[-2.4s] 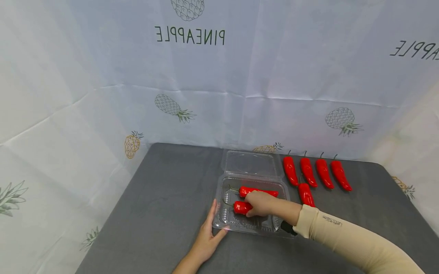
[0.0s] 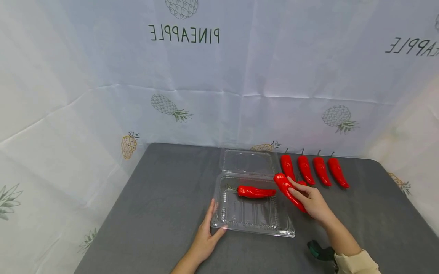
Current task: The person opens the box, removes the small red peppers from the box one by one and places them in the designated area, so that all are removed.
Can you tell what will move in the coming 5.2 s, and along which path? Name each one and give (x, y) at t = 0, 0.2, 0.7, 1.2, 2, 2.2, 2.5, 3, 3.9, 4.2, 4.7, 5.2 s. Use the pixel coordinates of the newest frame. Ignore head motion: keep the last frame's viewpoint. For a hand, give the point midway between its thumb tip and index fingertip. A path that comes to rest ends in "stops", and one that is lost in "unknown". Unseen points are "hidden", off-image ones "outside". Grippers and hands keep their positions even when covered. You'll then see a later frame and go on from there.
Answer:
red chili pepper: (290, 192) (298, 194) (321, 197) (329, 200) (325, 202) (324, 202) (324, 203) (324, 202) hidden hidden (325, 203) (325, 203)
right hand: (291, 185) (301, 185) (325, 190) (334, 194) (329, 195) (329, 194) (329, 195) (330, 193) (299, 173) (287, 169) (265, 177) (251, 188)

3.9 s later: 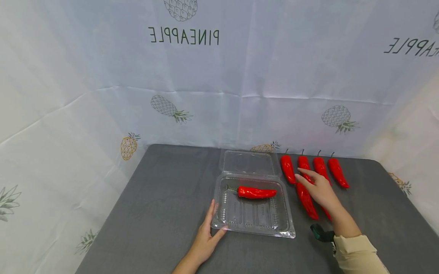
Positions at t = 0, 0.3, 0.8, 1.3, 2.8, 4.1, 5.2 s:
red chili pepper: (257, 193) (257, 193) (257, 193) (256, 194) (253, 195) (273, 189) (312, 195)
right hand: (299, 174) (287, 170) (265, 178) (251, 189) (245, 198) (271, 184) (316, 188)

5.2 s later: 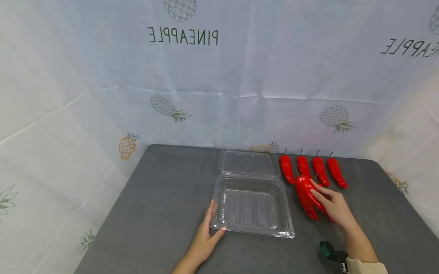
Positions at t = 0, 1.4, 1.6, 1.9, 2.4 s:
red chili pepper: (311, 194) (342, 202) stops
right hand: (315, 187) (348, 195) (347, 194) stops

